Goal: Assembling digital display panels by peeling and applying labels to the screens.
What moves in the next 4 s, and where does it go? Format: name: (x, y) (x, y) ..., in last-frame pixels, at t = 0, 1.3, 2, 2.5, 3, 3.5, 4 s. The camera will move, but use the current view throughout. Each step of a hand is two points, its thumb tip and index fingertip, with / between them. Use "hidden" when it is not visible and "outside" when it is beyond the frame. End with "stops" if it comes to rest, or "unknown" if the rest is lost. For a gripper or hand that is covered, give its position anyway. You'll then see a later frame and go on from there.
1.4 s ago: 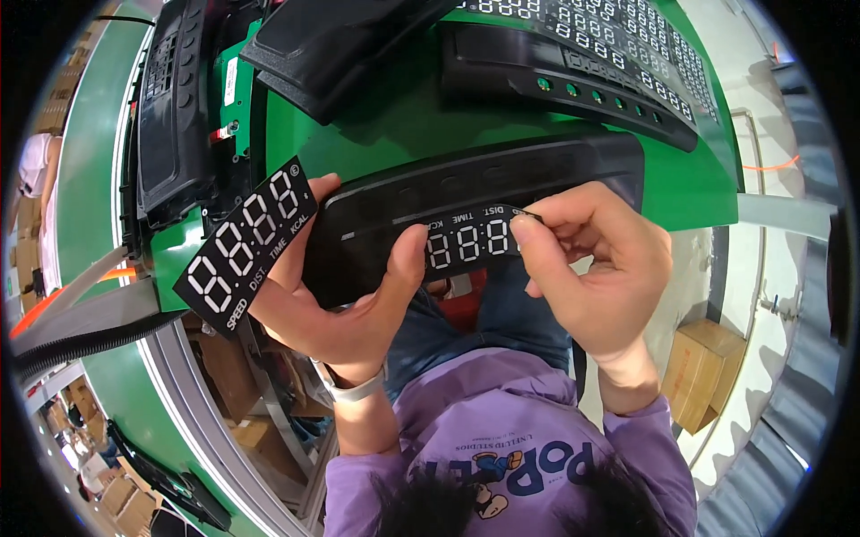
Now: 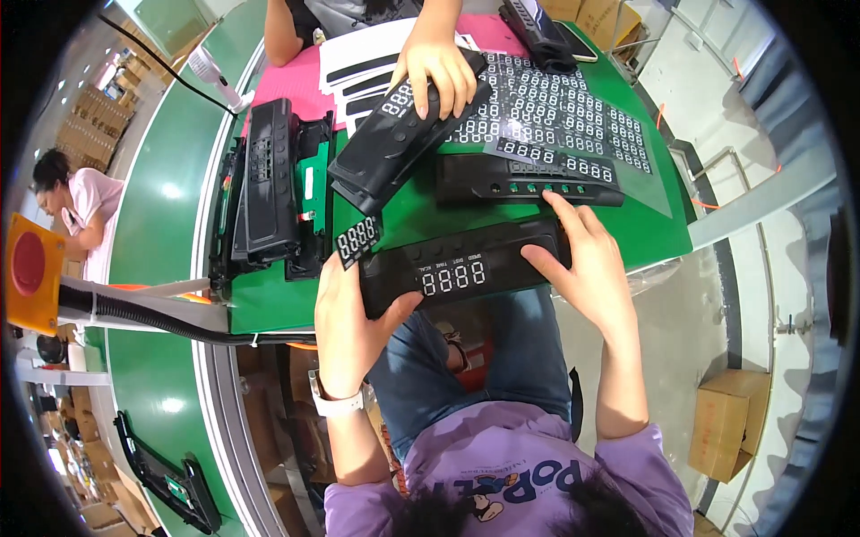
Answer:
black plastic display panel: (464, 264) (396, 156) stops
black 8888 digit label: (453, 275) (405, 130) stops
black 8888 digit label: (357, 239) (438, 327) (517, 251) (480, 274) (481, 276) (479, 274) (474, 272)
left hand: (405, 291)/(364, 241) (477, 367)/(459, 323) (444, 301)/(407, 231) (442, 303)/(394, 244) (446, 308)/(392, 244) (446, 311)/(404, 253) (434, 312)/(441, 275)
right hand: (526, 256)/(553, 196) (486, 329)/(485, 299) (562, 260)/(565, 252) (509, 259)/(507, 250) (513, 260)/(512, 252) (508, 259)/(510, 253) (505, 257)/(505, 254)

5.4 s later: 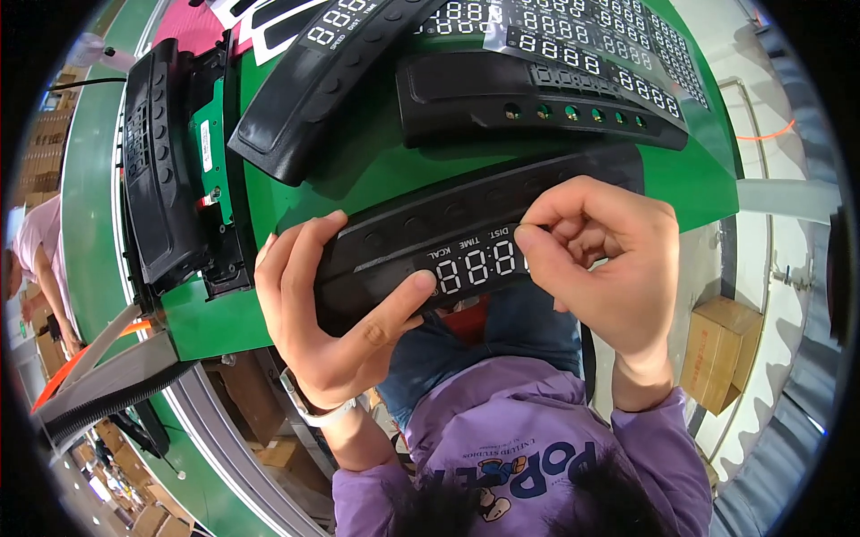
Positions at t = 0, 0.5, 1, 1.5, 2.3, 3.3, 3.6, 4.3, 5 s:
black 8888 digit label: (477, 262) (471, 266) (479, 261) (477, 264) (469, 266) (501, 262) (496, 261) (491, 261) (486, 261)
left hand: (414, 324)/(421, 269) (417, 323)/(421, 270) (434, 318)/(331, 268) (435, 325)/(357, 284) (423, 315)/(371, 266) (425, 321)/(378, 279) (428, 325)/(379, 282) (425, 326)/(379, 282) (428, 319)/(425, 268)
right hand: (531, 228)/(535, 228) (523, 230)/(530, 229) (532, 232)/(535, 211) (523, 231)/(526, 215) (528, 284)/(538, 293) (548, 247)/(562, 233) (544, 248)/(557, 239) unknown

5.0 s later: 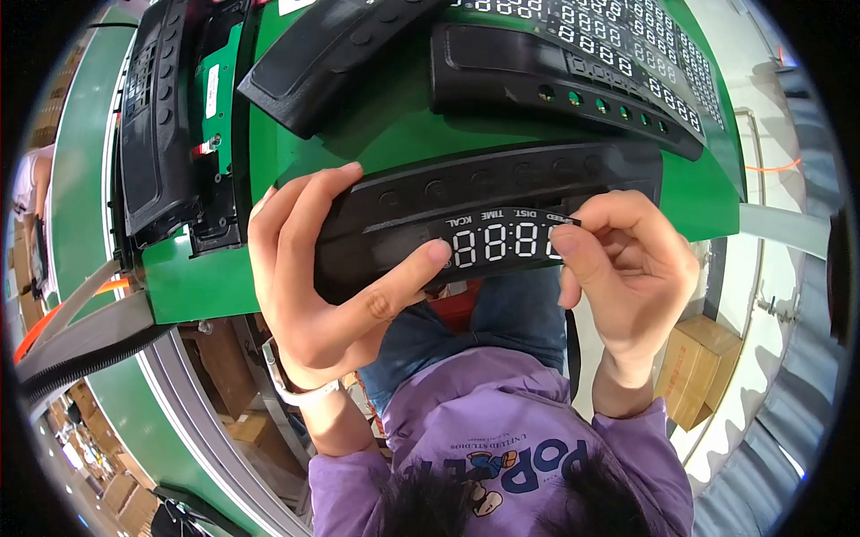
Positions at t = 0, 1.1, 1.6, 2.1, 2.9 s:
black 8888 digit label: (501, 240) (485, 243) (489, 236) (479, 229) (477, 208)
left hand: (430, 297)/(437, 240) (413, 284)/(441, 247) (407, 293)/(430, 243) (395, 295)/(382, 253) (374, 261)/(352, 225)
right hand: (555, 229)/(569, 220) (544, 223)/(573, 231) (559, 237)/(604, 234) (545, 299)/(539, 289) (576, 225)/(595, 152)

